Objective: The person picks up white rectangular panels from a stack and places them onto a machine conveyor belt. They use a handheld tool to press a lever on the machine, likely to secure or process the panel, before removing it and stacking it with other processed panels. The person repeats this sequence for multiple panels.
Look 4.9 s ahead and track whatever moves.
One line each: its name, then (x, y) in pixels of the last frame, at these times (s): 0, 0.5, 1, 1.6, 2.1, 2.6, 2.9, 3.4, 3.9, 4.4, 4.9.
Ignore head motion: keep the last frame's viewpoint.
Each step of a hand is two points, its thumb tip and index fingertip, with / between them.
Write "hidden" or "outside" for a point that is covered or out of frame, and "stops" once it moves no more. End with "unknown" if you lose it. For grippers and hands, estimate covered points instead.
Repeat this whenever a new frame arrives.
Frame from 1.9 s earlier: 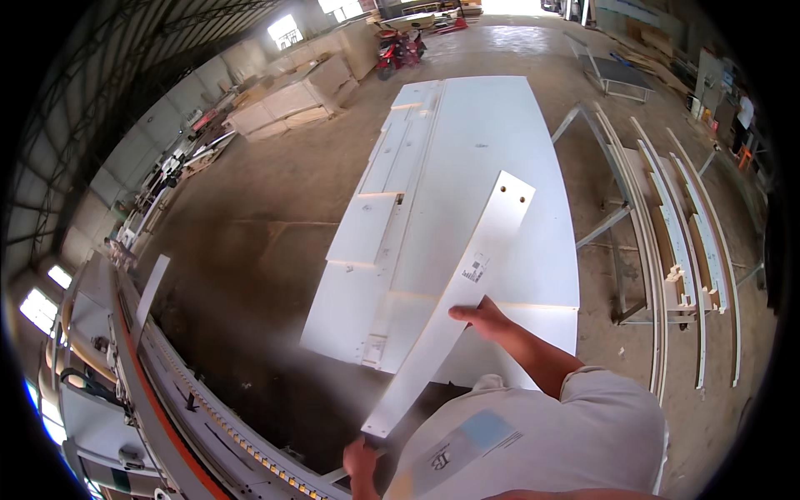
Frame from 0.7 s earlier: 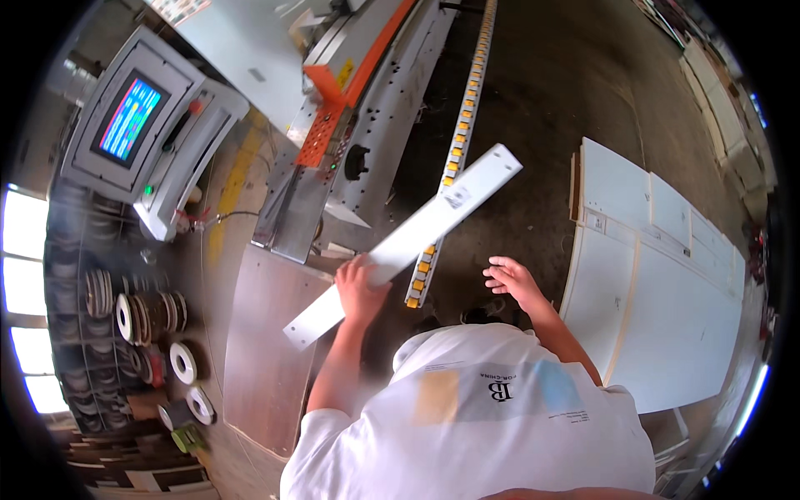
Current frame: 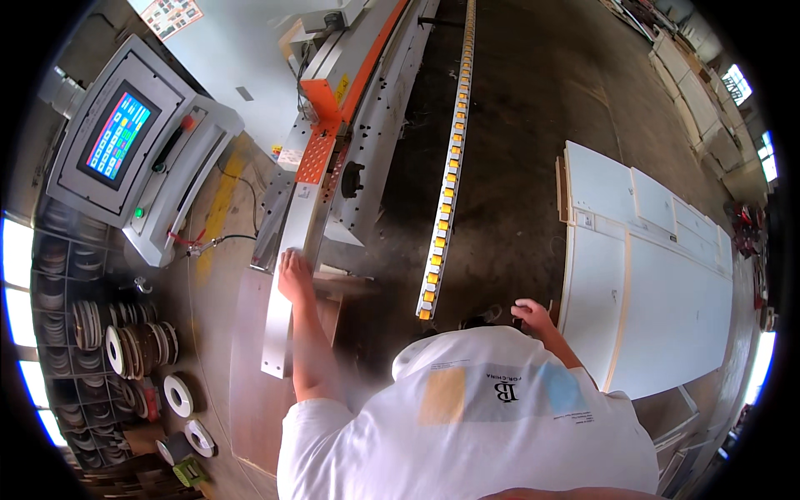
short white drilled board: (298, 241) (305, 225) (302, 218) (326, 192) hidden hidden hidden hidden hidden hidden hidden
left hand: (301, 258)/(295, 252) (312, 223)/(305, 221) (292, 262)/(287, 254) (392, 212)/(394, 209) (531, 235)/(531, 237) (555, 212)/(552, 213) (550, 219)/(548, 219) (526, 205)/(524, 208) (563, 214)/(559, 217) (547, 217)/(542, 218) (546, 226)/(542, 209)
right hand: (513, 308)/(514, 304) (525, 353)/(525, 349) (516, 356)/(515, 354) (535, 342)/(531, 343) (553, 351)/(544, 362) (488, 391)/(485, 391) (505, 376)/(502, 377) (533, 360)/(525, 358) (511, 366)/(508, 368) (514, 364)/(511, 365) (524, 356)/(519, 355)

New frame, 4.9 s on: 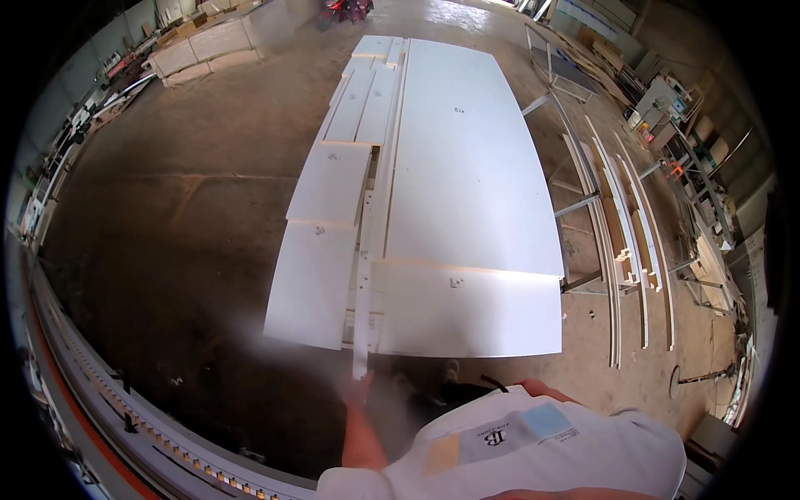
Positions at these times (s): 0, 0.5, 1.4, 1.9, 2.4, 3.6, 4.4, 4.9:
long narrow white drilled strip: (364, 272) (359, 289) (360, 334) (411, 381) (460, 375) (590, 205) (629, 211) (618, 210)
left hand: (373, 374)/(348, 370) (362, 381)/(351, 375) (362, 448)/(349, 446) (430, 436)/(417, 433) (476, 408)/(464, 404) (618, 242)/(611, 239) (594, 308)/(586, 307) (602, 308)/(592, 307)
right hand: (514, 389)/(511, 390) (517, 393)/(518, 392) (525, 388)/(523, 391) (575, 412)/(572, 416) (594, 356)/(590, 361) (626, 257)/(623, 234) (637, 263)/(639, 262) (626, 264)/(631, 259)

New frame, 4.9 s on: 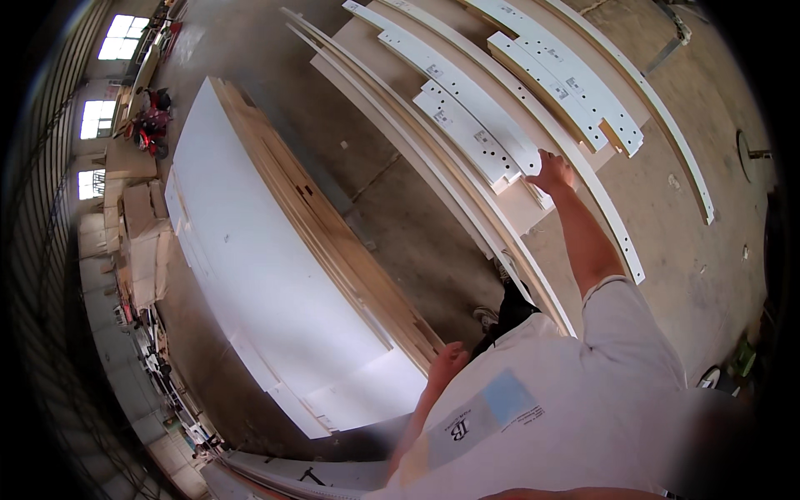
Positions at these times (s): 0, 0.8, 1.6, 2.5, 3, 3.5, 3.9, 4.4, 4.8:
left hand: (465, 354)/(459, 346) (472, 360)/(466, 354) (485, 405)/(487, 402) (402, 469)/(392, 466) (447, 462)/(450, 459) (388, 455)/(390, 452) (354, 444)/(357, 441) (300, 408)/(300, 405) (276, 383)/(270, 378)
right hand: (532, 180)/(541, 152) (543, 188)/(544, 169) (465, 309)/(467, 303) (388, 472)/(399, 485) (354, 441)/(363, 442) (347, 434)/(353, 431) (346, 417)/(351, 415) (297, 401)/(300, 390) (284, 377)/(288, 364)

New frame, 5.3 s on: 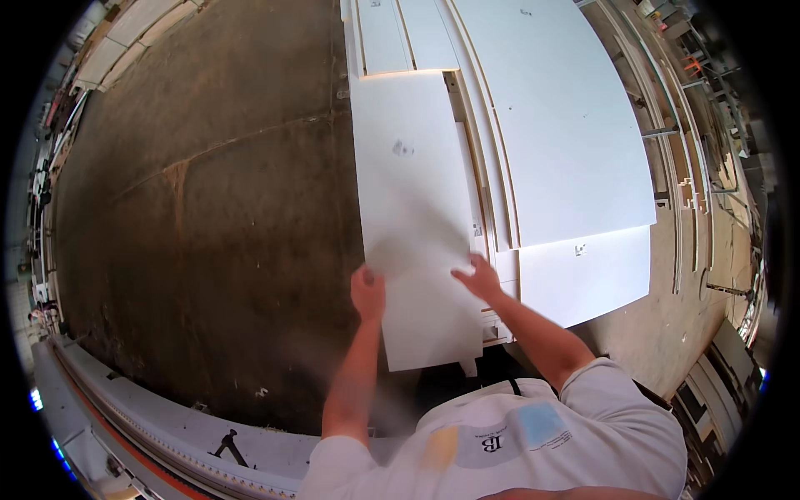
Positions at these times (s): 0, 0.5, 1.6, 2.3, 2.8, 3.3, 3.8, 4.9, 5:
white rectangular labeled panel: (410, 169) (420, 238) (464, 377) (522, 440) (546, 467) (549, 468) (519, 427) (537, 452) (539, 453)
metal air blow gun with hose: hidden hidden hidden outside outside outside outside (591, 469) (610, 439)
left hand: (379, 275)/(368, 268) (385, 352)/(382, 354) (482, 449)/(486, 446) (543, 479)/(547, 470) (561, 481)/(557, 487) (563, 487)/(560, 489) outside (596, 444)/(595, 445) (617, 422)/(609, 425)
right hand: (453, 273)/(470, 255) (470, 346)/(479, 335) (491, 281)/(489, 292) (515, 342)/(509, 340) (576, 390)/(569, 388) (587, 364)/(578, 369) (579, 373)/(572, 363) (576, 380)/(567, 375) (576, 382)/(569, 377)

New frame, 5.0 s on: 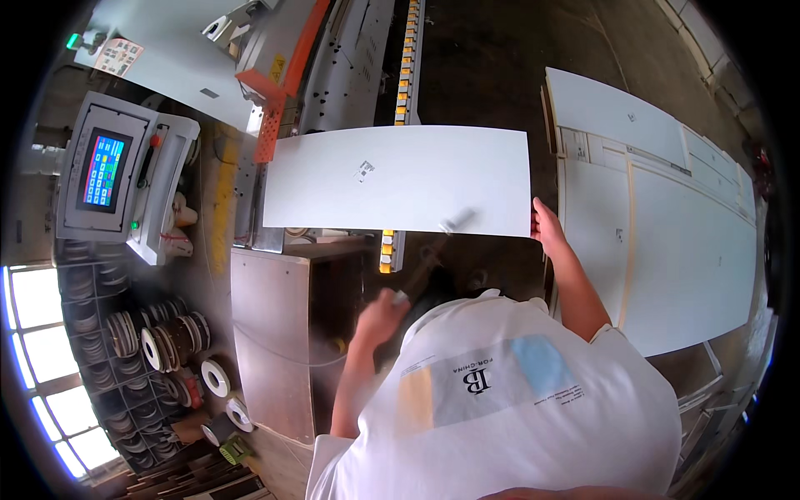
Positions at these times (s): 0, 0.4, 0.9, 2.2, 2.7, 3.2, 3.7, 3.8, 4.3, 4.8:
white rectangular labeled panel: (394, 179) (390, 180) (393, 178) (389, 183) (377, 180) (391, 135) (411, 93) stops
metal air blow gun with hose: (425, 260) (283, 294) (311, 311) (276, 287) (297, 200) (312, 137) (446, 188) (472, 172) (488, 144) (491, 112)
left hand: (405, 306)/(392, 299) (299, 321)/(293, 328) (323, 323)/(313, 328) (320, 312)/(324, 313) (349, 232)/(346, 223) (343, 181)/(338, 174) (423, 218)/(405, 214) (431, 219)/(415, 222) (457, 197)/(446, 206) (456, 166)/(453, 175)
right hand: (535, 200)/(525, 206) (529, 198)/(520, 205) (528, 197)/(523, 201) (514, 200)/(501, 207) (497, 201)/(494, 207) (486, 155)/(485, 163) (546, 147)/(535, 149) (558, 159)/(551, 160) (567, 141)/(555, 141) (559, 141)/(545, 142)

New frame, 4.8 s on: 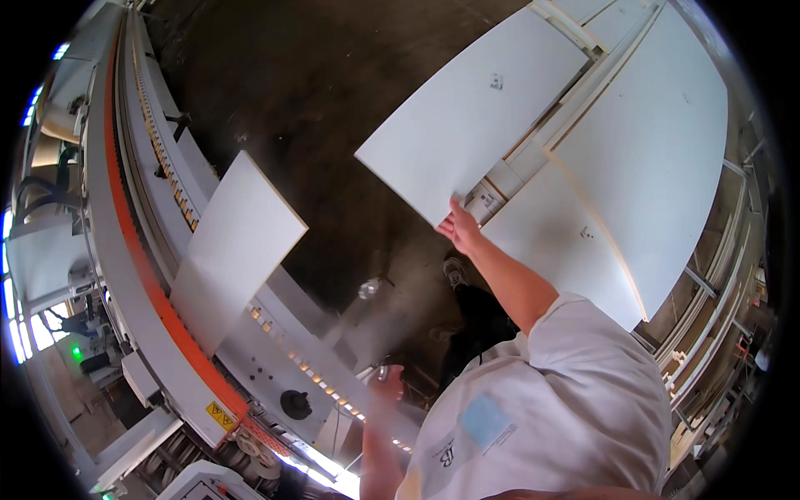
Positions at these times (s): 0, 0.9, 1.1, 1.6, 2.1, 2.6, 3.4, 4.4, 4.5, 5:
larger white rectangular labeled panel: (472, 106) (425, 217) (405, 249) (377, 373) (381, 442) (396, 445) (408, 404) (405, 413) (406, 406) (405, 386)
metal air blow gun with hose: (374, 327) (307, 326) (296, 365) (311, 450) (339, 447) (334, 468) (504, 442) (447, 448) (489, 438) (386, 475)
left hand: (395, 369)/(401, 374) (344, 338)/(357, 332) (339, 371)/(351, 363) (348, 445)/(356, 437) (372, 460)/(362, 459) (365, 473)/(370, 472) (498, 466)/(487, 460) (465, 462)/(466, 462) (488, 461)/(483, 458) (422, 469)/(422, 465)
right hand: (454, 198)/(441, 204) (429, 306)/(422, 306) (491, 197)/(479, 201) (480, 239)/(464, 238) (471, 357)/(462, 351) (555, 321)/(543, 317) (545, 339)/(536, 337) (539, 352)/(540, 353) (539, 346)/(538, 347) (537, 345)/(539, 340)

